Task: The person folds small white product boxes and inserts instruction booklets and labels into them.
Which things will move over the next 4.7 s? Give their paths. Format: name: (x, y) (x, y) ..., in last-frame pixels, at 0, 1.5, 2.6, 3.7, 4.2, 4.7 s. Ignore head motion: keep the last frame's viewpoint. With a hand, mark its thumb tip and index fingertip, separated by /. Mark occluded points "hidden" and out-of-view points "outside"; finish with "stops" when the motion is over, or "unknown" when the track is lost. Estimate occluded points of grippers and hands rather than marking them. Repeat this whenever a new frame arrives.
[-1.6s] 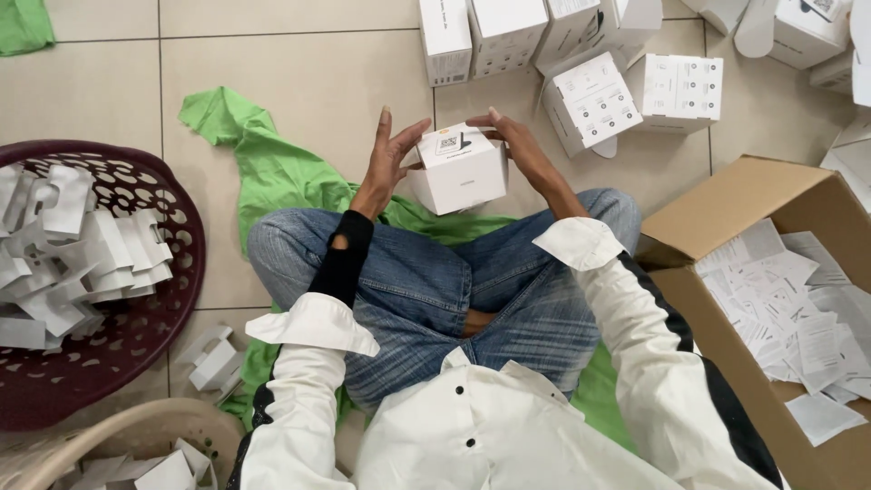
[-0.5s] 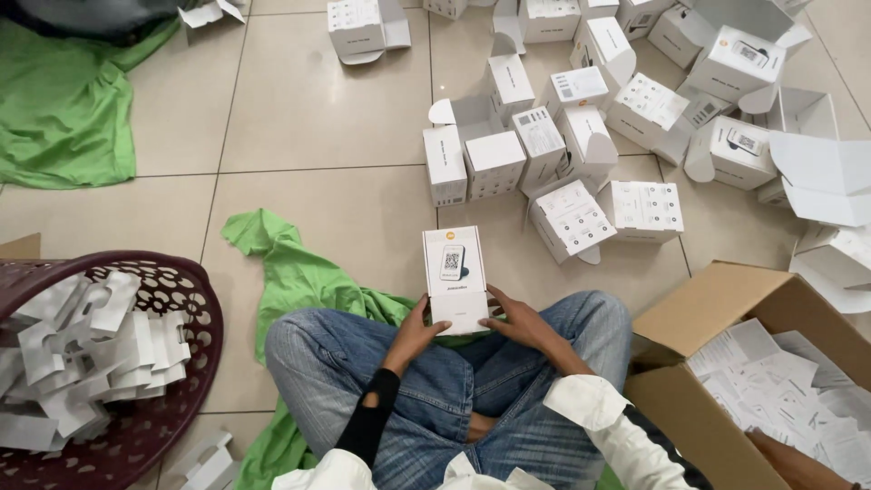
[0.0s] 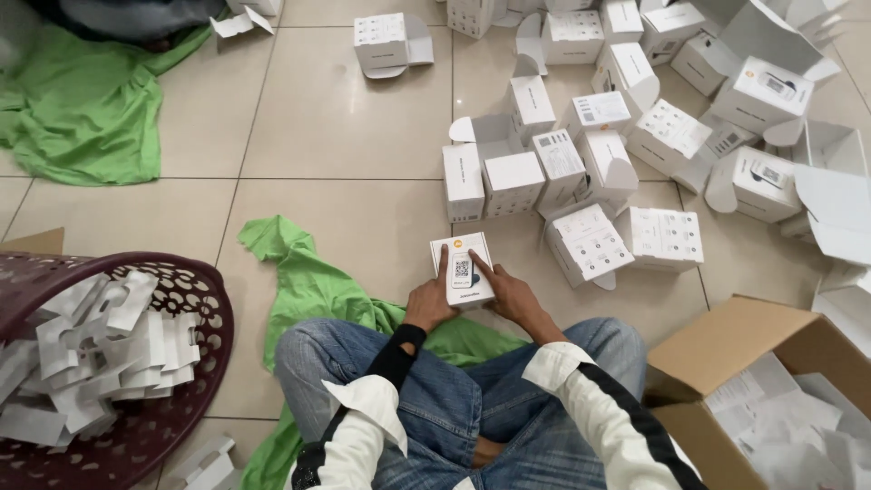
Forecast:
white product box: (463, 271) (268, 107) (268, 107) hidden hidden hidden
white product box: (588, 245) (599, 227) (492, 286) (469, 282) stops
left hand: (459, 303)/(439, 244) (594, 261)/(559, 211) (475, 313)/(478, 291) (474, 316)/(445, 279) (798, 408)/(836, 349) (801, 435)/(785, 397)
right hand: (489, 314)/(471, 254) (635, 249)/(653, 231) (507, 314)/(520, 278) (556, 326)/(559, 305) outside outside

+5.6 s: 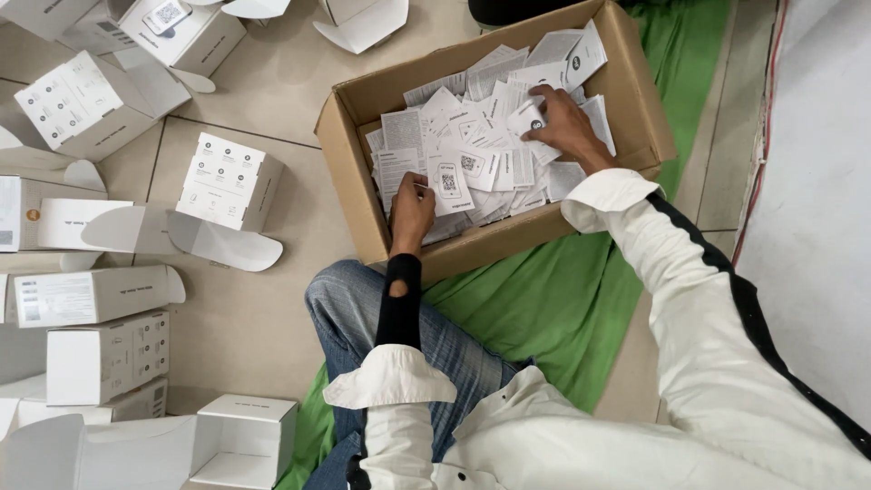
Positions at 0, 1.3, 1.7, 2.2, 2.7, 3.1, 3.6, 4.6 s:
white QR code booklet: (448, 182) (458, 180) (444, 168) (433, 183) (431, 184) (370, 220) outside outside
left hand: (428, 188)/(426, 183) (448, 190)/(443, 179) (436, 180)/(429, 161) (424, 183)/(427, 169) (421, 183)/(422, 167) (365, 224)/(362, 209) (227, 484)/(189, 488) outside
right hand: (524, 141)/(533, 93) (583, 98)/(573, 88) (465, 164)/(460, 153) (438, 187)/(433, 157) (440, 185)/(434, 149) (387, 222)/(382, 176) (236, 463)/(214, 443) outside

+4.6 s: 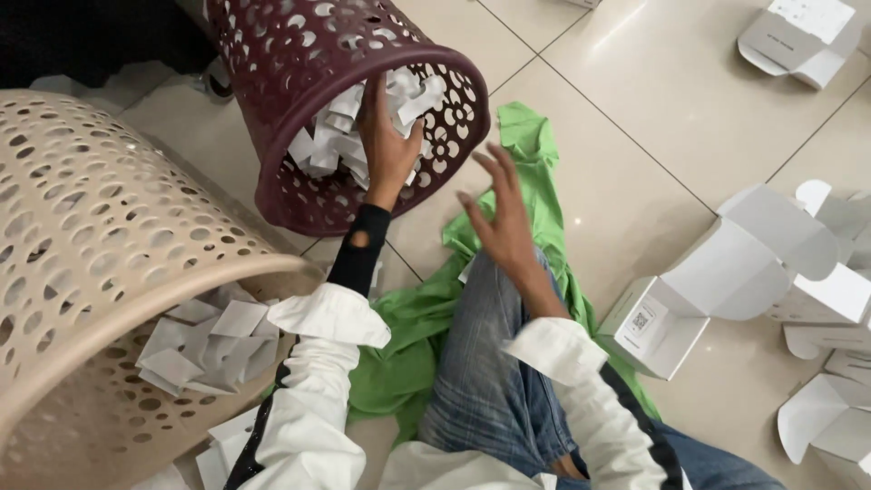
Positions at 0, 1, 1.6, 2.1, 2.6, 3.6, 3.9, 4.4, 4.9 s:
folded white cardboard insert with slot: hidden (511, 204) (635, 358) (677, 325) (659, 310) (641, 301) stops
white cardboard insert with round hole: hidden hidden hidden hidden hidden (200, 332) (200, 332) (259, 328) (282, 320)
left hand: (420, 118)/(384, 71) (486, 254)/(475, 214) (649, 375)/(658, 342) (722, 328)/(744, 316) (685, 298)/(695, 297) (371, 343)/(368, 308) (253, 357)/(222, 328) (253, 324)/(246, 335) (195, 329)/(238, 292)
right hand: (458, 197)/(475, 153) (540, 227)/(535, 214) (632, 399)/(630, 381) (755, 360)/(786, 333) (724, 333)/(723, 316) (420, 284)/(399, 257) (263, 341)/(227, 326) (276, 353)/(222, 313) (328, 329)/(328, 280)

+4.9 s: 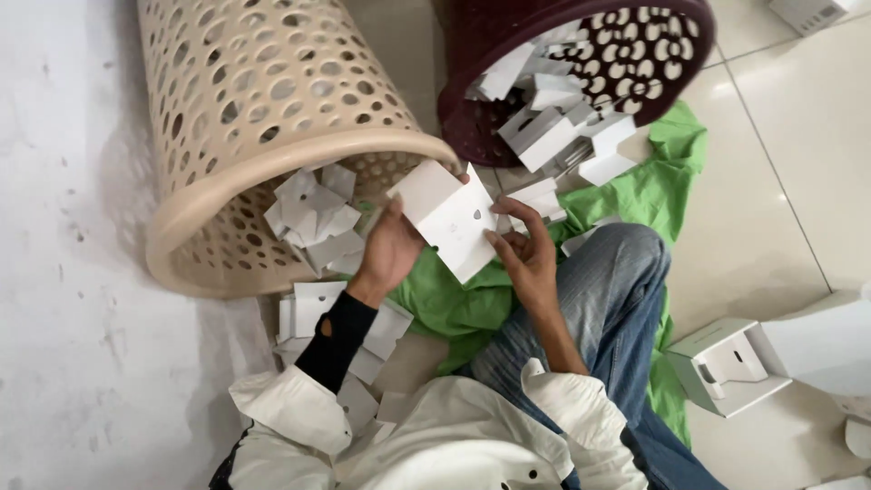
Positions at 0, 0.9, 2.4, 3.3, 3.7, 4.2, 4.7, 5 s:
white product box: (728, 367) (728, 367) (749, 405) (763, 423) (820, 436) (787, 444) (816, 431) (825, 429)
white cardboard insert with round hole: (449, 219) outside (770, 407) (762, 422) hidden hidden hidden hidden
left hand: (385, 191)/(423, 177) (764, 486)/(785, 485) (726, 395)/(795, 350) (848, 343)/(820, 347) outside/(847, 376) (777, 402)/(769, 361) (731, 400)/(737, 359) (733, 405)/(729, 376)
right hand: (481, 246)/(498, 203) outside (757, 429)/(822, 428) outside outside (834, 466)/(859, 456) (759, 452)/(787, 450) (740, 444)/(783, 442)

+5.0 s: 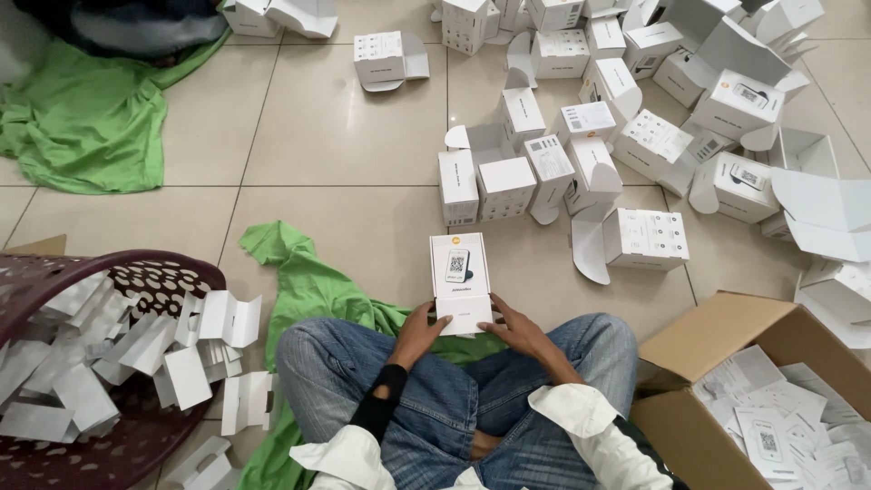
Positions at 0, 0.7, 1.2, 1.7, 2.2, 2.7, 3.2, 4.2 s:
white product box: (460, 282) (432, 258) (233, 140) (233, 140) (233, 140) (233, 140) hidden hidden
white product box: (506, 186) (506, 186) (506, 186) (506, 186) (534, 214) (489, 297) (466, 297) (466, 297)
white product box: (457, 186) (457, 186) (457, 186) (457, 186) (457, 186) (397, 263) (347, 239) (347, 239)
left hand: (451, 317)/(436, 305) (425, 302)/(419, 256) (408, 290)/(368, 247) (498, 246)/(472, 189) (525, 253)/(538, 239) (444, 289)/(425, 263) (466, 328)/(451, 283) (555, 336)/(562, 301)
right hand: (481, 326)/(492, 291) (471, 290)/(449, 255) (410, 303)/(387, 264) (558, 227)/(582, 196) (570, 228)/(565, 222) (515, 313)/(522, 288) (553, 348)/(554, 323) (768, 381)/(770, 379)

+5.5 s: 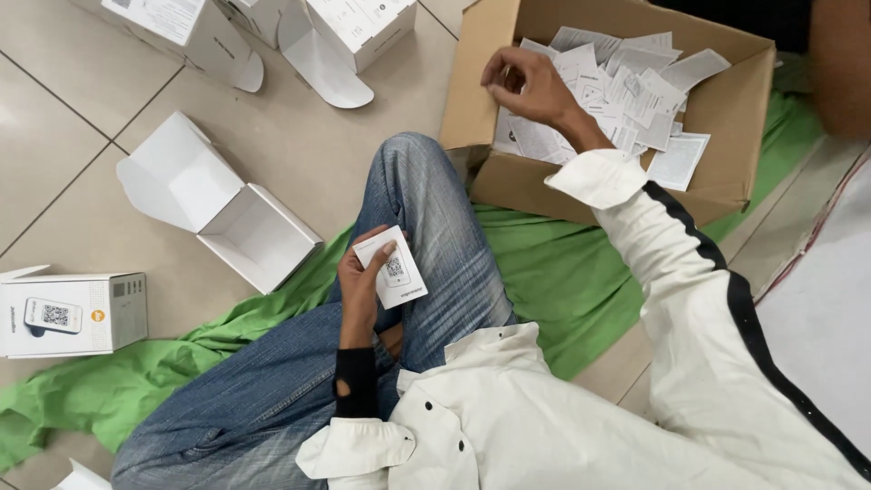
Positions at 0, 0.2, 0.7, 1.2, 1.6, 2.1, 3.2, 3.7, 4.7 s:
white QR code booklet: (391, 267) (398, 248) (524, 129) (476, 148) (348, 212) (251, 259) outside outside hidden
white booklet with round logo: hidden hidden hidden (537, 83) (369, 186) (265, 241) hidden hidden hidden
folded white cardboard insert with slot: outside outside outside outside outside outside outside outside (234, 259)
left hand: (391, 248)/(387, 228) (395, 221)/(397, 212) (537, 94)/(539, 79) (478, 126)/(475, 111) (327, 203)/(323, 195) (223, 289)/(217, 277) outside outside (204, 266)/(205, 259)
right hand: (492, 92)/(489, 87) (510, 74)/(507, 69) (518, 130)/(526, 110) (556, 92)/(567, 76) (373, 212)/(363, 186) (260, 251)/(255, 235) outside outside (236, 243)/(224, 238)

